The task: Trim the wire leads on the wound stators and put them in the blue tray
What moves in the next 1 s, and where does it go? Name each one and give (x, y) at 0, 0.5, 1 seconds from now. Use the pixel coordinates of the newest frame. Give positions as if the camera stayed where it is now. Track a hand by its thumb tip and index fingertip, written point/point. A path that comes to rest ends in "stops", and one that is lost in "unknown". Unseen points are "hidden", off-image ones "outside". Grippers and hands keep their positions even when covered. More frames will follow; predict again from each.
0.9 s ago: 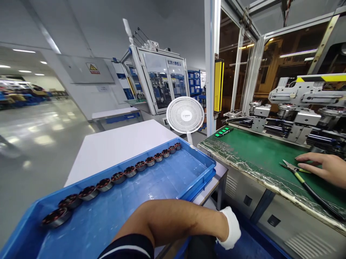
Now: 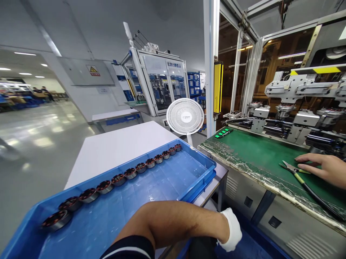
left hand: (234, 255)/(230, 240) (235, 254)/(230, 239) (235, 248)/(236, 235)

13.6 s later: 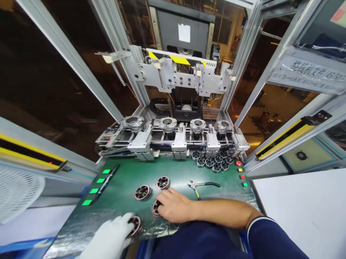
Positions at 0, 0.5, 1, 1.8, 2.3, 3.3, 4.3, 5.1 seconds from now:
unwound steel stator core: (201, 162) (201, 163) (151, 201) (121, 110) (126, 115) (129, 119) stops
unwound steel stator core: (196, 155) (196, 155) (196, 155) (196, 155) (196, 155) (196, 155) (170, 182) (168, 117)
right hand: (160, 218)/(164, 211) (197, 169)/(199, 168) (158, 214)/(156, 203) (121, 115)/(122, 115) (126, 119)/(129, 120) (132, 124)/(122, 116) (169, 191)/(175, 185) (166, 120)/(165, 120)

